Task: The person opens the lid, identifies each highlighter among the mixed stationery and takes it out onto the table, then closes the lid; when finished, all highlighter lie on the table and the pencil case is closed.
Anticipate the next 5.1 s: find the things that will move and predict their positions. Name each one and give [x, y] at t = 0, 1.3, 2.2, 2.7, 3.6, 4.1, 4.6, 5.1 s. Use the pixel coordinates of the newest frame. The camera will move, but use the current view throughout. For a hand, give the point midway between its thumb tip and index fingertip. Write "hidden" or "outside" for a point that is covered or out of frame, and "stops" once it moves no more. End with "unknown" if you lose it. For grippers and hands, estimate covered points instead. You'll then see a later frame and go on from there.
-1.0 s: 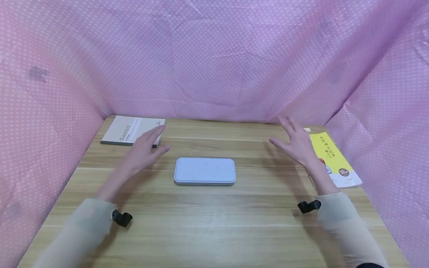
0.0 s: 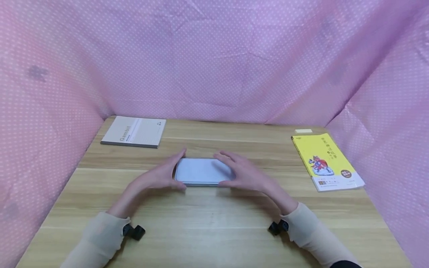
right hand: [215, 171] [206, 177] [206, 177] [206, 177] stops

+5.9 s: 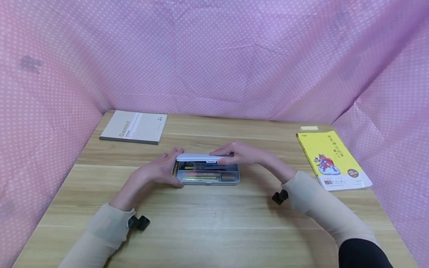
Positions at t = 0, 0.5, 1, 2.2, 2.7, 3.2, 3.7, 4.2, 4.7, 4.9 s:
light blue hinged pencil case: [207, 167] [209, 162] [209, 159] stops
right hand: [212, 160] [217, 147] [218, 132] [227, 130] [238, 127] [223, 143] [215, 156] [212, 162] stops

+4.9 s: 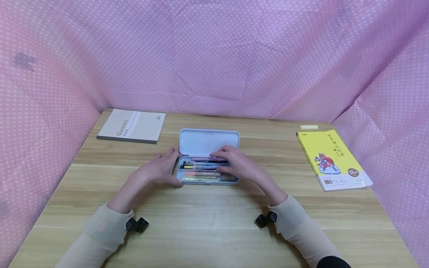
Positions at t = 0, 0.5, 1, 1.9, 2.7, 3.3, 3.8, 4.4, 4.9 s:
pink highlighter: [209, 159] [209, 159] [209, 159] [209, 160] [211, 159] [241, 150] [263, 144] [265, 146] [264, 149]
right hand: [211, 164] [212, 163] [213, 164] [213, 163] [215, 161] [247, 151] [270, 145] [270, 146] [270, 149]

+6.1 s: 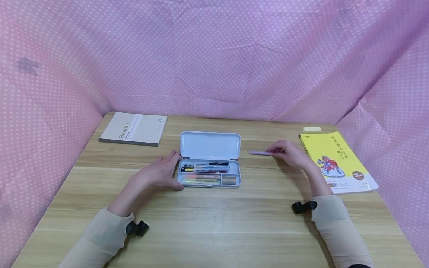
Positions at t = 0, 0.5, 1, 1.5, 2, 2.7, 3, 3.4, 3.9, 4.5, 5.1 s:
right hand: [270, 153] [270, 153] [270, 153] [270, 151] [249, 144] [213, 158] [211, 167] [212, 170] stops

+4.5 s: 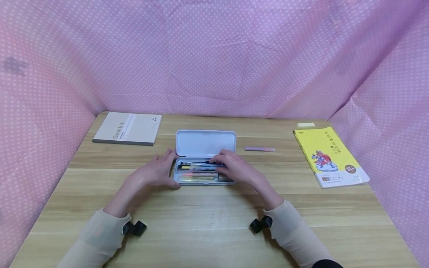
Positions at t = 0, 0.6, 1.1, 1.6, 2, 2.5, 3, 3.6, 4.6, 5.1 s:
blue highlighter: [208, 166] [207, 165] [208, 166] [208, 165] [210, 164] [243, 149] [259, 150] [259, 153] stops
right hand: [211, 168] [211, 167] [211, 167] [211, 167] [212, 165] [246, 151] [266, 151] [265, 154] stops

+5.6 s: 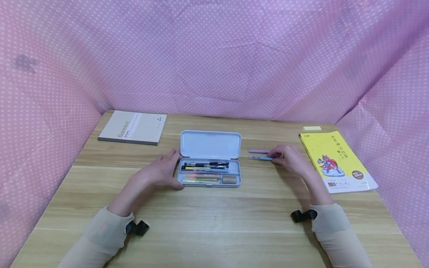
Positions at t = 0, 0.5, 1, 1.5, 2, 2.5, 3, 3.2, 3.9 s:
right hand: [271, 159] [271, 160] [272, 159] [259, 148] [225, 155] [213, 163] [213, 168] [213, 169] [214, 172]

